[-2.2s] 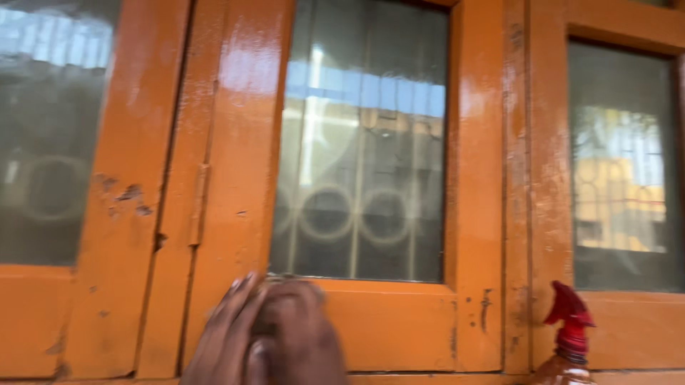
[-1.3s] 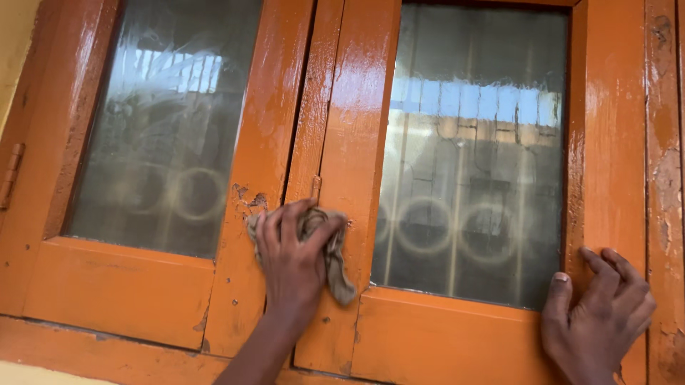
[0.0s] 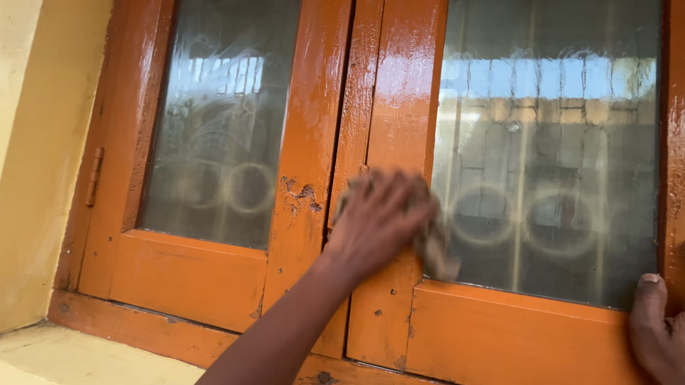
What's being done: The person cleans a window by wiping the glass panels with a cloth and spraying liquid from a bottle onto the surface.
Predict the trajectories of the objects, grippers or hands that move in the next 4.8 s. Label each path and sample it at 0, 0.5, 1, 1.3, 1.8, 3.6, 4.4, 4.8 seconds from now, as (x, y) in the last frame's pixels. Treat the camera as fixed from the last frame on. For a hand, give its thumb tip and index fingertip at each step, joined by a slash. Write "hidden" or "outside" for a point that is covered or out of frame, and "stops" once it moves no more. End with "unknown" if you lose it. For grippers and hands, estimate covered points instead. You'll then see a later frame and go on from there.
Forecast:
beige cleaning cloth: (412, 214) (345, 309) (433, 321) (327, 321) (473, 344) (371, 238) (410, 120) (403, 198)
left hand: (406, 236)/(437, 209) (363, 342)/(387, 324) (458, 383)/(491, 380) (343, 370)/(371, 361) outside/(510, 376) (385, 254)/(390, 229) (421, 131)/(422, 108) (414, 215)/(418, 187)
right hand: (641, 289)/(638, 300) (643, 286)/(672, 266) (650, 280)/outside (655, 283)/outside (651, 283)/outside (648, 294)/outside (655, 294)/outside (665, 302)/outside

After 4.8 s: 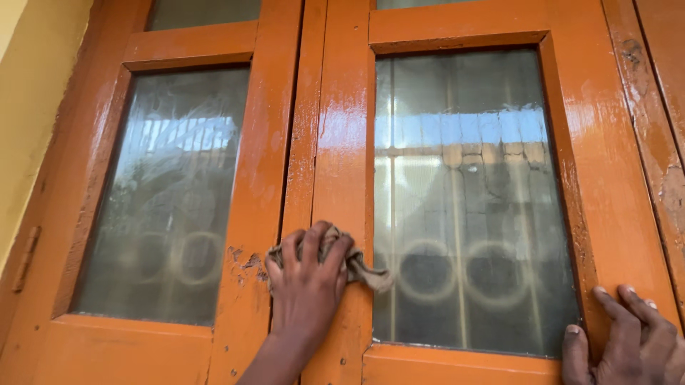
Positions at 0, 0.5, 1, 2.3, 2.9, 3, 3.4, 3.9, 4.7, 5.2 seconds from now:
beige cleaning cloth: (332, 251) (331, 311) (393, 323) (503, 360) (532, 366) (539, 365) (559, 361) (599, 294) (672, 166) (649, 70)
left hand: (344, 268)/(346, 240) (340, 334)/(347, 305) (399, 352)/(410, 322) outside/(527, 362) outside/(558, 370) outside/(564, 370) outside/(581, 364) (610, 328)/(625, 294) (684, 196)/outside (663, 97)/(675, 62)
right hand: (581, 335)/(605, 314) (611, 357)/(644, 324) outside outside outside outside outside outside outside outside

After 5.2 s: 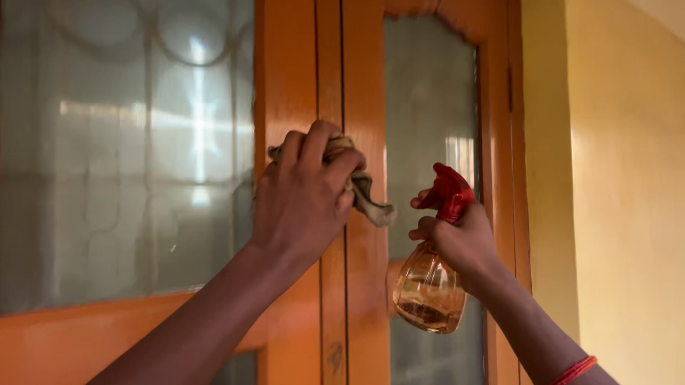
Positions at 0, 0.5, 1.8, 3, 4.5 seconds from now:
beige cleaning cloth: (337, 166) (294, 50) outside outside (333, 6)
clear spray bottle with red trigger: (435, 260) (394, 139) (358, 39) (419, 45) (476, 106)
left hand: (343, 193)/(353, 166) (302, 82)/(310, 55) outside outside (343, 27)/(344, 9)
right hand: (424, 224)/(433, 170) (382, 98)/(379, 80) outside outside (474, 67)/(472, 67)

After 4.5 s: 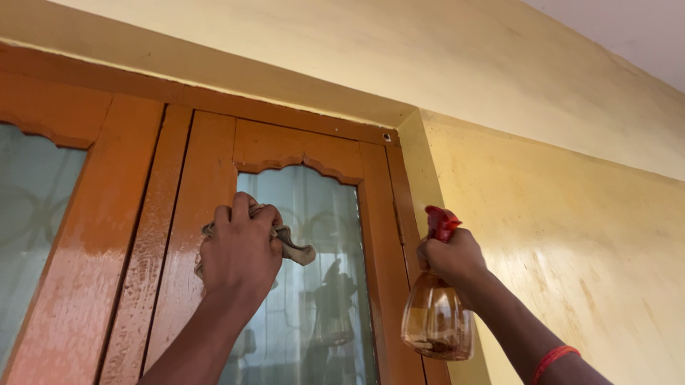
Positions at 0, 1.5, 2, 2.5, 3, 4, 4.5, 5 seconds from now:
beige cleaning cloth: (262, 230) (165, 262) (195, 284) (247, 276) (290, 262) (313, 248) (292, 248) (244, 265)
clear spray bottle with red trigger: (439, 294) (275, 344) (324, 371) (399, 361) (460, 347) (514, 339) (477, 347) (417, 354)
left hand: (274, 245)/(274, 230) (177, 281)/(179, 259) (206, 299)/(208, 278) (256, 289)/(258, 269) (299, 278)/(300, 260) (325, 260)/(325, 246) (301, 261)/(301, 246) (252, 276)/(253, 259)
right hand: (424, 253)/(423, 252) (262, 300)/(262, 278) (310, 326)/(307, 305) (380, 314)/(375, 293) (435, 298)/(433, 288) (484, 295)/(480, 289) (454, 302)/(452, 302) (397, 317)/(395, 307)

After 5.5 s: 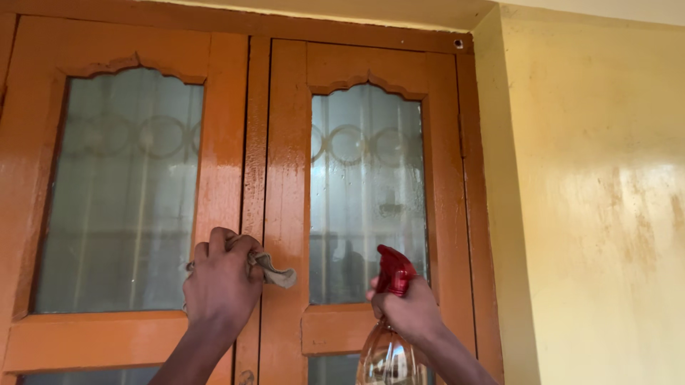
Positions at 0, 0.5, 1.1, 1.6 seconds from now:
beige cleaning cloth: (246, 260) (240, 266) (263, 277) (299, 280)
clear spray bottle with red trigger: (392, 334) (364, 344) (397, 357) (453, 369)
left hand: (255, 273)/(256, 253) (249, 277)/(249, 260) (272, 288)/(273, 269) (306, 290)/(306, 273)
right hand: (378, 304)/(377, 282) (351, 317)/(348, 298) (382, 342)/(381, 331) (433, 350)/(436, 338)

